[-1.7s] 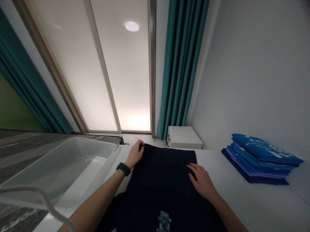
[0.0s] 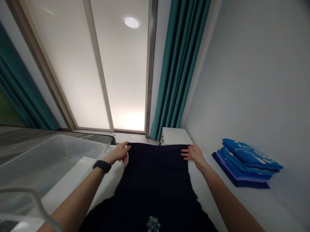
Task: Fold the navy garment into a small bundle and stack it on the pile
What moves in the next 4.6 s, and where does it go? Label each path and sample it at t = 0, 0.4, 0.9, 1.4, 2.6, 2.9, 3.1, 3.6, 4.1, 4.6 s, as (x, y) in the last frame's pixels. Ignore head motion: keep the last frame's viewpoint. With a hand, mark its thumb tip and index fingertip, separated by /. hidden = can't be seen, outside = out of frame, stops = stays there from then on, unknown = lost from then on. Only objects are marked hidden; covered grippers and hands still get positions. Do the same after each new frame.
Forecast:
left hand: (131, 146)/(132, 146) (132, 134)/(131, 134) (129, 139)/(130, 142) (127, 151)/(126, 159) (124, 153)/(123, 153) (124, 155)/(125, 153) (122, 155)/(123, 153) (123, 155)/(125, 154) (124, 156)/(126, 155) (148, 161)/(150, 152)
right hand: (188, 146)/(187, 145) (187, 138)/(186, 136) (188, 145)/(188, 145) (185, 159)/(189, 163) (189, 165)/(184, 160) (188, 166)/(183, 157) (188, 166)/(183, 157) (180, 163)/(178, 155) (153, 160)/(157, 152) (154, 161)/(157, 152)

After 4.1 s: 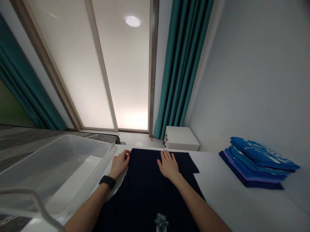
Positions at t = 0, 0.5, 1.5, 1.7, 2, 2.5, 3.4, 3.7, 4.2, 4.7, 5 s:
left hand: (129, 155)/(130, 154) (153, 160)/(155, 151) (155, 159)/(155, 151) (144, 158)/(143, 150) (134, 158)/(135, 150) (134, 158)/(136, 150) (134, 147)/(135, 147) (135, 148)/(136, 149) (136, 149)/(136, 148) stops
right hand: (158, 159)/(161, 151) (159, 161)/(162, 151) (181, 160)/(183, 152) (181, 160)/(184, 152) (181, 160)/(184, 152) (181, 160)/(183, 152) (192, 158)/(188, 156) (192, 158)/(188, 156) (192, 157)/(189, 156) (190, 153)/(187, 152) (188, 154)/(186, 154)

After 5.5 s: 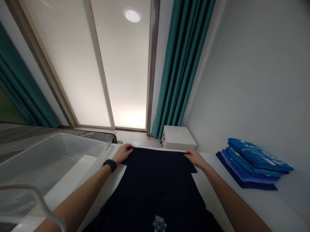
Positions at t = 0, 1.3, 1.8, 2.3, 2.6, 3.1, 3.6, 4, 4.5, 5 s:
navy garment with patterned sleeves: (159, 193) (159, 208) stops
left hand: (133, 149)/(134, 148) (120, 179)/(123, 178) (122, 180)/(120, 185) (116, 173)/(118, 168) (120, 164)/(123, 163) (124, 161)/(125, 163) (125, 164)/(127, 160) (125, 164)/(128, 161) (125, 164)/(128, 161) (142, 175)/(145, 163)
right hand: (184, 155)/(184, 156) (198, 183)/(196, 182) (195, 188)/(193, 181) (197, 186)/(195, 176) (195, 185)/(193, 177) (174, 187)/(171, 180) (182, 180)/(178, 173) (196, 170)/(194, 171) (193, 166)/(189, 161) (171, 180)/(169, 168)

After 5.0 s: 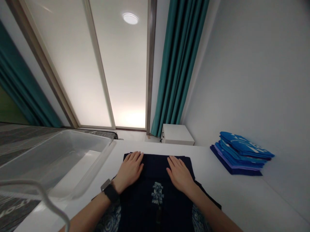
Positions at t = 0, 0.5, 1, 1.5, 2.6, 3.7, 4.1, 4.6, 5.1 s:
navy garment with patterned sleeves: (157, 191) (157, 180) (156, 181) stops
left hand: (142, 164)/(145, 155) (150, 162)/(151, 152) (139, 156)/(139, 148) (139, 156)/(140, 148) (152, 198)/(158, 176) (155, 188)/(160, 174) (193, 204)/(197, 189) (193, 203)/(197, 197) (181, 170)/(179, 167)
right hand: (168, 168)/(167, 159) (165, 162)/(166, 153) (167, 160)/(170, 151) (176, 159)/(179, 151) (158, 192)/(158, 174) (193, 178)/(191, 168) (209, 192)/(211, 193) (206, 182)/(206, 173) (202, 184)/(197, 175)

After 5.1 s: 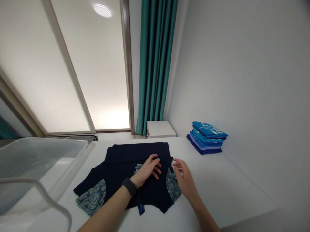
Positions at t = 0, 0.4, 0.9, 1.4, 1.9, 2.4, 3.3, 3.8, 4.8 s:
left hand: (159, 158)/(159, 156) (158, 161)/(158, 158) (164, 157)/(163, 157) (167, 155)/(167, 156) (149, 145)/(148, 146) (154, 149)/(157, 151) (156, 187)/(160, 187) (158, 196)/(164, 192) (161, 210)/(169, 210)
right hand: (176, 166)/(173, 160) (181, 180)/(184, 168) (182, 179)/(185, 165) (182, 179)/(180, 170) (182, 181)/(180, 172) (158, 178)/(152, 167) (166, 155)/(163, 152) stops

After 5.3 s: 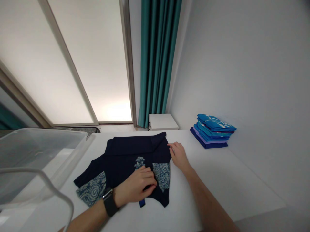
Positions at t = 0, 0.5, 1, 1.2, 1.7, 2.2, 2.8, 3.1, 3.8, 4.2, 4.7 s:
left hand: (155, 186)/(157, 188) (162, 227)/(175, 199) (156, 188)/(164, 172) (158, 196)/(167, 178) (159, 191)/(164, 173) (166, 178)/(169, 161) (175, 184)/(176, 166) (173, 176)/(172, 160) (172, 178)/(166, 158) (151, 170)/(152, 157) (93, 157)/(98, 155)
right hand: (171, 148)/(167, 146) (165, 155)/(163, 147) (170, 149)/(167, 146) (166, 152)/(164, 146) (170, 153)/(167, 144) (174, 148)/(173, 145) (172, 149)/(173, 146) (178, 145)/(175, 144) (165, 153)/(162, 146) (165, 154)/(162, 148) (131, 159)/(129, 159)

